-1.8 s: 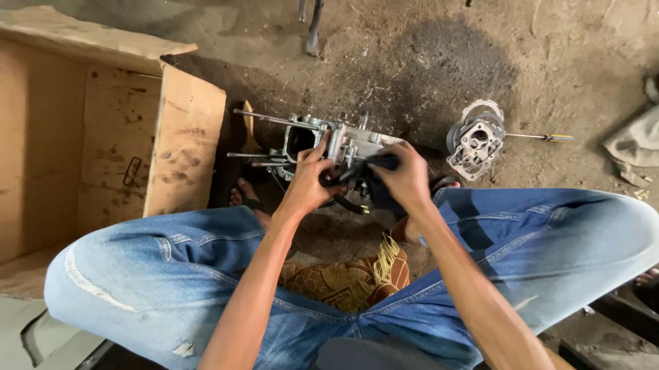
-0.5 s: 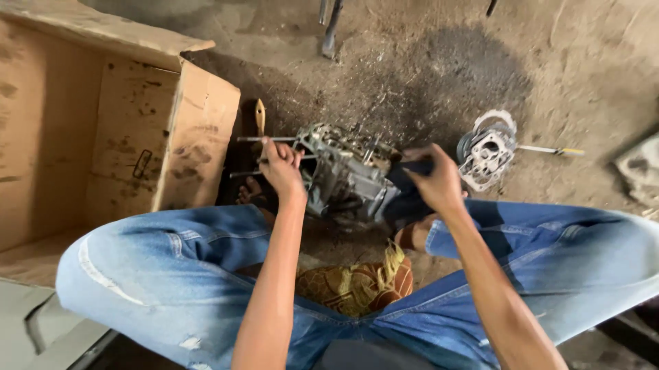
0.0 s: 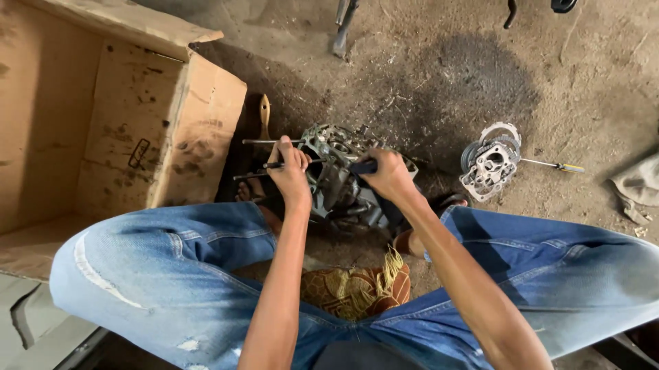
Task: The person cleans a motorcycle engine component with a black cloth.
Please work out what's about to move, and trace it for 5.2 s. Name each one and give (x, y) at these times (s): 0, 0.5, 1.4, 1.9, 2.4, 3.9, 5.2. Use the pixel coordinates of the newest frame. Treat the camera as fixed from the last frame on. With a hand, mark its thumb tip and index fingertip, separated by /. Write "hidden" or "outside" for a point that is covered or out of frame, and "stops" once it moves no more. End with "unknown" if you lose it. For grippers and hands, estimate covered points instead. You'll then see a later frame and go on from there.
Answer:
black cloth: (369, 173) (379, 192) (366, 173) (366, 172) (364, 170) (356, 160) (371, 172)
left hand: (285, 136)/(293, 158) (335, 159)/(311, 157) (326, 157)/(321, 159) (320, 159)/(316, 162) (319, 160)/(317, 164) (319, 156)/(317, 158) (319, 157)/(318, 156)
right hand: (363, 174)/(363, 163) (369, 184)/(361, 167) (366, 169)/(366, 158) (356, 170)/(360, 157) (357, 168)/(359, 154) (346, 162)/(352, 151) (365, 167)/(370, 155)

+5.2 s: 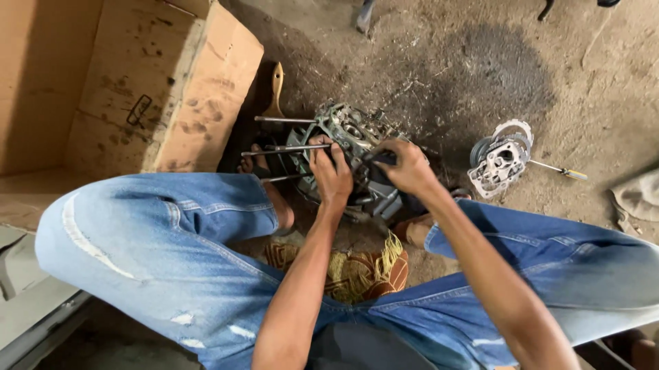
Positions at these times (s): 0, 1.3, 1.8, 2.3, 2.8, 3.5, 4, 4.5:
black cloth: (381, 166) (389, 168) (409, 184) (393, 197) (393, 196) (392, 189) (403, 195) (429, 204)
left hand: (333, 144)/(331, 143) (330, 143)/(329, 144) (332, 145)/(328, 145) (330, 150)/(325, 152) (331, 153)/(326, 152) (328, 157)/(324, 155) (329, 162)/(319, 152) (330, 162)/(324, 157)
right hand: (376, 160)/(383, 149) (380, 175)/(381, 160) (412, 193)/(414, 176) (392, 216)/(389, 185) (393, 210)/(387, 181) (398, 199)/(387, 173) (402, 216)/(399, 187) (440, 181)/(446, 176)

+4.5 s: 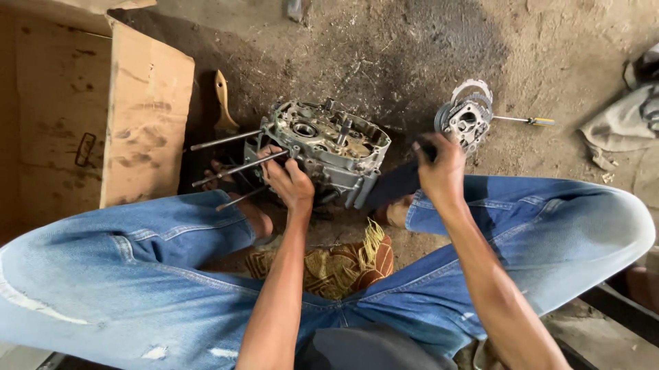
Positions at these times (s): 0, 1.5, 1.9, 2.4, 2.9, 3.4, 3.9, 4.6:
black cloth: (399, 179) (373, 185) (385, 180) (387, 152) (377, 150) (381, 151) (359, 171) (377, 167)
left hand: (288, 159)/(282, 154) (288, 150)/(283, 145) (290, 137)/(282, 132) (297, 143)/(288, 134) (297, 140)/(286, 125) (297, 137)/(286, 122) stops
right hand: (405, 154)/(411, 147) (383, 186)/(371, 167) (387, 168)/(388, 159) (373, 144)/(381, 132) (364, 188)/(355, 177) (357, 182)/(349, 172) (353, 180)/(349, 172) (356, 186)/(349, 172)

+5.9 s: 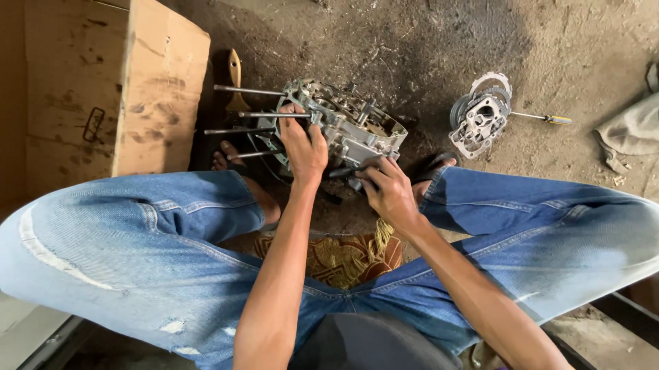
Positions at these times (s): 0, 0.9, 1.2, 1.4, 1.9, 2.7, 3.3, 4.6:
black cloth: (369, 181) (364, 179) (364, 180) (360, 174) (372, 180) (359, 174) (351, 183) (365, 147)
right hand: (363, 183)/(360, 173) (363, 162)/(367, 158) (357, 177)/(362, 166) (355, 169)/(361, 162) (366, 175)/(376, 167) (359, 170)/(365, 162) (355, 176)/(358, 163) (360, 146)/(360, 132)

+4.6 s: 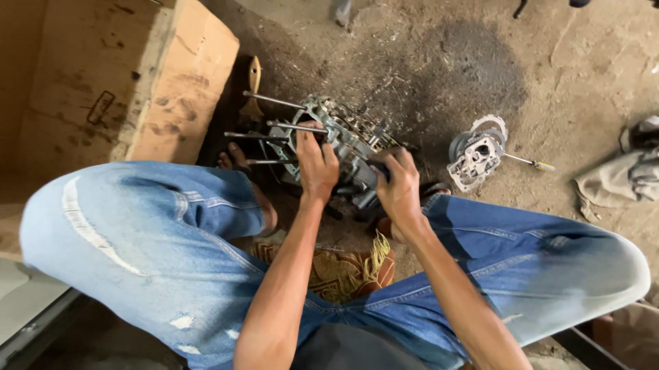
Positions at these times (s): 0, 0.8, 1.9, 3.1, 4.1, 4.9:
gray metal engine crankcase with long studs: (343, 155) (336, 151) (333, 152) (329, 150) (333, 149) (334, 149)
black cloth: (381, 171) (371, 156) (379, 161) (377, 163) (372, 161) (372, 156)
right hand: (376, 169)/(378, 156) (354, 142)/(358, 130) (358, 134)/(363, 122) (343, 132)/(349, 117) (342, 127)/(350, 107) (341, 130)/(349, 111)

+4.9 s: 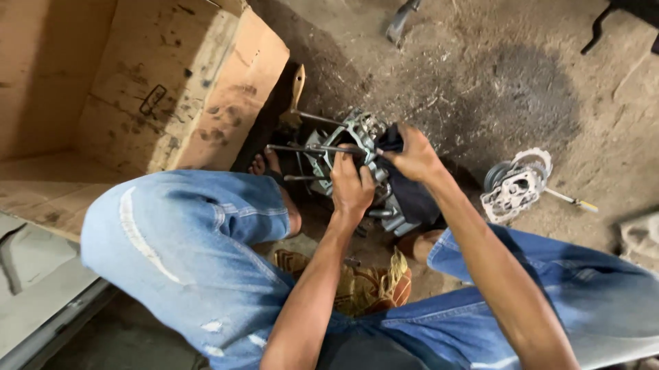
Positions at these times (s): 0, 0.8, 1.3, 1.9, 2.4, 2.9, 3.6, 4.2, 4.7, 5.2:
black cloth: (406, 183) (415, 163) (377, 136) (371, 130) (371, 132) (366, 128) (363, 121) (415, 160) (371, 127) (373, 129)
right hand: (378, 153)/(388, 136) (402, 129)/(409, 120) (377, 142)/(380, 122) (362, 140)/(374, 114) (363, 145)/(375, 122) (358, 138)/(375, 116) (354, 134)/(371, 116) (397, 153)/(410, 138) (359, 133)/(378, 120) (362, 136)/(377, 127)

